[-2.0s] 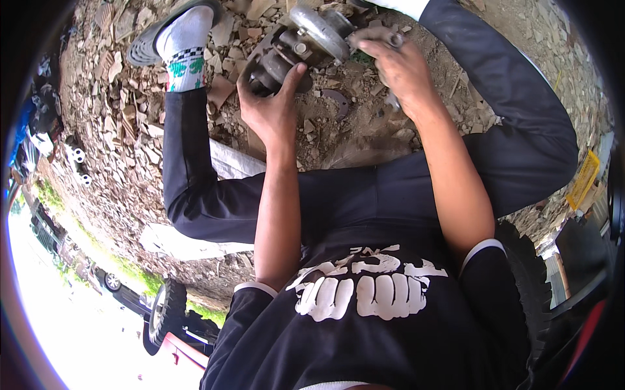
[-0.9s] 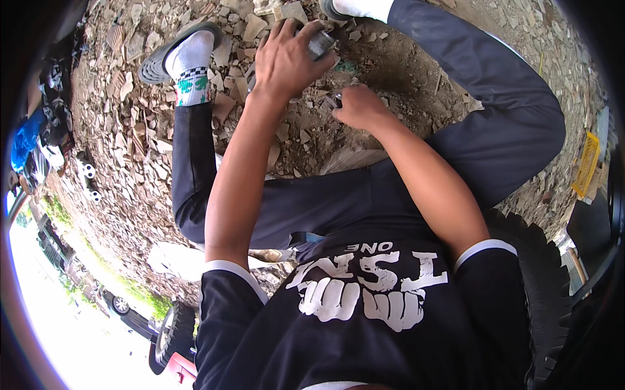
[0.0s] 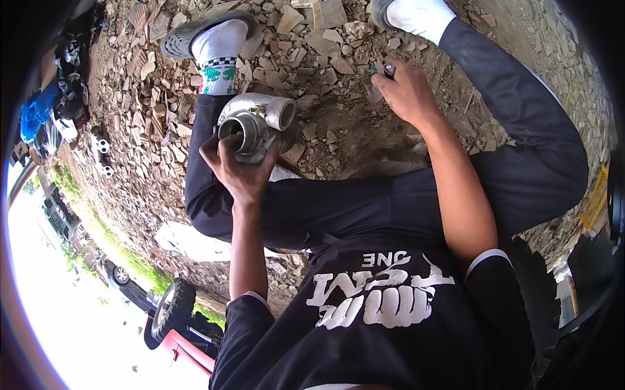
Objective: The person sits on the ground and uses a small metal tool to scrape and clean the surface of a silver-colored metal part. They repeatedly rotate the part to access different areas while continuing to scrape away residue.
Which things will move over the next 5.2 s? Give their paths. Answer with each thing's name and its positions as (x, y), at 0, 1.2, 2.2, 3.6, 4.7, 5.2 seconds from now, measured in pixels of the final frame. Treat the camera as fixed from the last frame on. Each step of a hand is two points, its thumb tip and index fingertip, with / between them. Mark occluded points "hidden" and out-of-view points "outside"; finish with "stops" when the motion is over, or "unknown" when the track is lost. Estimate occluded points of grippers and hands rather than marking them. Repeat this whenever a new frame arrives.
silver metal turbocharger: (256, 125) (260, 118) (259, 118) (262, 123) (265, 103) (267, 96)
small steel wrench: (388, 71) (315, 91) (312, 99) (367, 103) (327, 80) (304, 65)
left hand: (273, 142)/(233, 133) (273, 126)/(230, 114) (273, 125)/(230, 113) (246, 121)/(236, 112) (259, 106)/(230, 95) (260, 101)/(230, 89)
right hand: (375, 79)/(385, 64) (298, 102)/(306, 100) (298, 113)/(302, 99) (368, 112)/(362, 91) (296, 87)/(317, 64) (296, 83)/(305, 64)

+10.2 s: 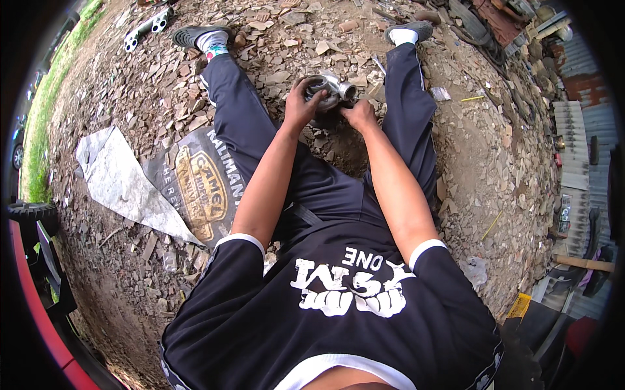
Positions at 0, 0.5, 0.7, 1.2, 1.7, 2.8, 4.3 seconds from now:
small steel wrench: (349, 104) (348, 105) (347, 105) (349, 106) (347, 107) (349, 106) (357, 127)
left hand: (325, 93)/(317, 81) (326, 92)/(318, 81) (325, 92)/(316, 81) (325, 92)/(316, 80) (325, 92)/(316, 80) (325, 92)/(316, 80) (322, 118)/(323, 118)

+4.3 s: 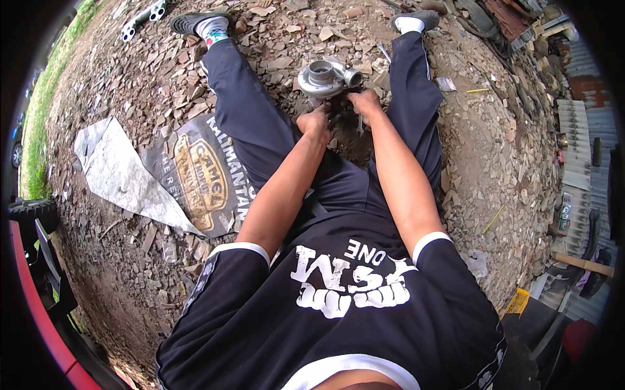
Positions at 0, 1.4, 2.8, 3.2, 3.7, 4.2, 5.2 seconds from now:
small steel wrench: (360, 115) (353, 118) (355, 95) (363, 115) (363, 100) (363, 101) (374, 89)
left hand: (325, 105)/(326, 105) (326, 104)/(310, 102) (330, 103)/(317, 109) (309, 100)/(302, 102) (327, 86)/(293, 79) (337, 102)/(311, 98) (336, 100)/(304, 98)
right hand: (345, 96)/(355, 98) (345, 95)/(346, 101) (340, 99)/(355, 96) (378, 88)/(371, 90) (395, 94)/(383, 93) (381, 98)/(374, 97) (373, 83)/(371, 87)

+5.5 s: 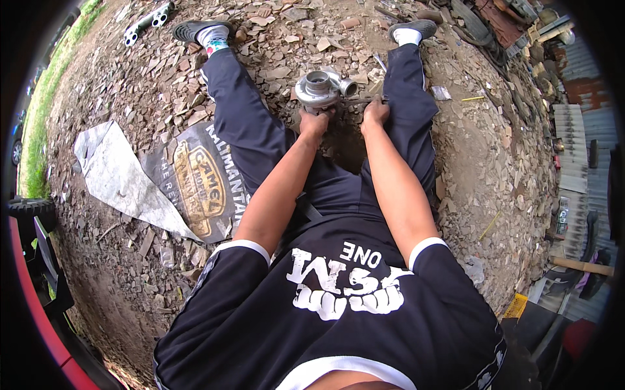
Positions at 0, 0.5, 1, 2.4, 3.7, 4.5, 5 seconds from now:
small steel wrench: (363, 100) (364, 110) (358, 115) (355, 113) (343, 121) (351, 112) (353, 98)
right hand: (376, 93)/(375, 101) (378, 108)/(372, 112) (374, 111)/(367, 112) (364, 117)/(362, 117) (344, 125)/(345, 124) (349, 116)/(351, 111) (355, 100)/(349, 100)

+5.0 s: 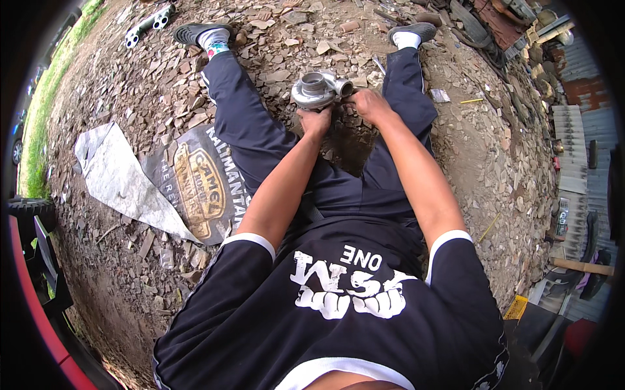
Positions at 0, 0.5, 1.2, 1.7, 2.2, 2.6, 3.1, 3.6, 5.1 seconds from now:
small steel wrench: (350, 100) (360, 109) (347, 117) (345, 117) (349, 115) (347, 118) (358, 104) (353, 104) (353, 105)
left hand: (332, 105)/(299, 111) (333, 108)/(301, 111) (333, 107)/(303, 110) (334, 107)/(301, 110) (335, 105)/(302, 109) (336, 106)/(302, 109) (327, 114)/(317, 109) stops
right hand: (352, 102)/(346, 102) (360, 113)/(359, 107) (346, 123)/(347, 115) (341, 120)/(343, 115) (347, 121)/(347, 112) (349, 123)/(352, 117) (342, 110)/(346, 103) (340, 109)/(345, 97) (336, 109)/(348, 100)

